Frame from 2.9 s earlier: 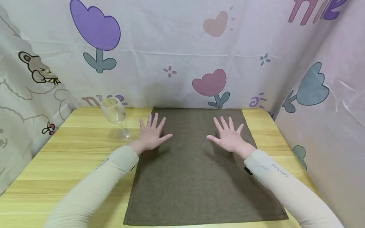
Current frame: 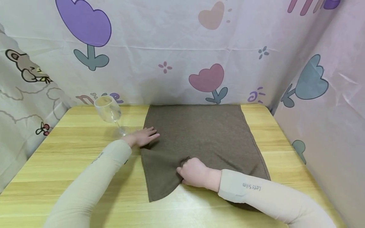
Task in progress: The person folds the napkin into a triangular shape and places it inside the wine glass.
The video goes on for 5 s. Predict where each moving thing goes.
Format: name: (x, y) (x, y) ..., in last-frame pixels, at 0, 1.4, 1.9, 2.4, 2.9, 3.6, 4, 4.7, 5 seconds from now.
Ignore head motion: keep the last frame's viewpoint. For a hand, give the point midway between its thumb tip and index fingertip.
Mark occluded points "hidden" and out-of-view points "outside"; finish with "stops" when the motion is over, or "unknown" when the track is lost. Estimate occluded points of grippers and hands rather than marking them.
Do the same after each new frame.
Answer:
left hand: (154, 132) (150, 138) (149, 137) (146, 140) (144, 137) (136, 155) (143, 146) (140, 154) (139, 151)
right hand: (181, 178) (197, 159) (210, 132) (214, 121) (222, 118) (219, 117) (220, 116) (212, 110) (209, 105)

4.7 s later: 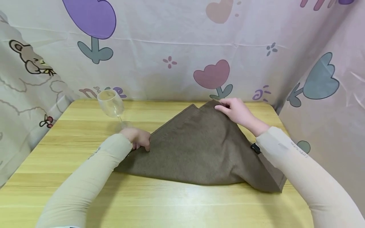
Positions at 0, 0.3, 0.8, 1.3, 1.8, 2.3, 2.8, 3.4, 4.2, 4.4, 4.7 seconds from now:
brown cloth napkin: (203, 152) (202, 147) (200, 148) (200, 145) (199, 145) (197, 148) (196, 146) (192, 145) (192, 148) (196, 154) (196, 153)
left hand: (143, 150) (142, 147) (154, 136) (153, 132) (160, 130) (159, 135) (156, 134) (153, 134) (156, 132) (162, 133) (163, 131)
right hand: (217, 108) (214, 102) (209, 106) (211, 106) (210, 109) (207, 110) (197, 102) (193, 103) (198, 119) (203, 123) (204, 117)

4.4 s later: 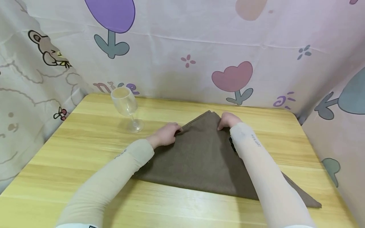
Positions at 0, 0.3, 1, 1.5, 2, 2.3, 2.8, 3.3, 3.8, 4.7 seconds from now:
left hand: (174, 135) (176, 134) (171, 135) (164, 137) (174, 133) (180, 130) (178, 132) (183, 128) (194, 119) (199, 115)
right hand: (218, 128) (220, 121) (215, 119) (233, 134) (228, 129) (220, 126) (214, 122) (211, 121) (211, 118) (208, 111)

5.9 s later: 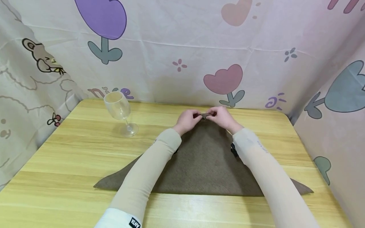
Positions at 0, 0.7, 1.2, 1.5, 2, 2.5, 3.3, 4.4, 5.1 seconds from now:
brown cloth napkin: (203, 162) (203, 163) (203, 163) (203, 163) (203, 165) (203, 170) (202, 168) (201, 168) (200, 164)
left hand: (200, 116) (199, 118) (199, 120) (199, 122) (197, 126) (195, 128) (194, 129) (190, 133) (188, 136)
right hand: (203, 116) (202, 116) (201, 120) (200, 121) (203, 128) (203, 130) (207, 131) (207, 132) (205, 135)

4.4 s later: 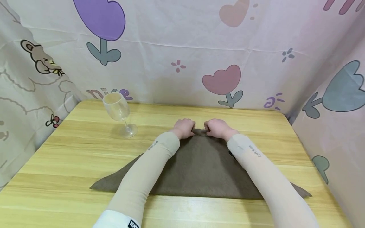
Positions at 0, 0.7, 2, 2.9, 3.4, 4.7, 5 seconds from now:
brown cloth napkin: (200, 168) (199, 164) (197, 160) (198, 158) (197, 155) (197, 150) (197, 150)
left hand: (189, 133) (188, 136) (183, 138) (185, 137) (183, 139) (183, 140) (186, 141)
right hand: (206, 132) (204, 135) (205, 139) (208, 137) (207, 142) stops

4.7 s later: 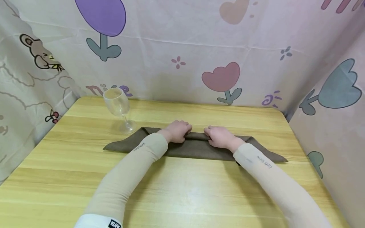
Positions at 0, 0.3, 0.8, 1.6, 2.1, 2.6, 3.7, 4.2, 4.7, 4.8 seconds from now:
brown cloth napkin: (196, 146) (196, 146) (197, 142) (197, 144) (195, 146) (195, 146) (199, 144) (202, 137) (206, 125) (206, 122)
left hand: (182, 137) (185, 137) (183, 138) (182, 145) (184, 147) (183, 145) (187, 143) (192, 139) (197, 126) (197, 123)
right hand: (205, 140) (206, 138) (209, 139) (206, 148) (195, 149) (198, 153) (207, 148) (206, 142) (210, 130) (210, 128)

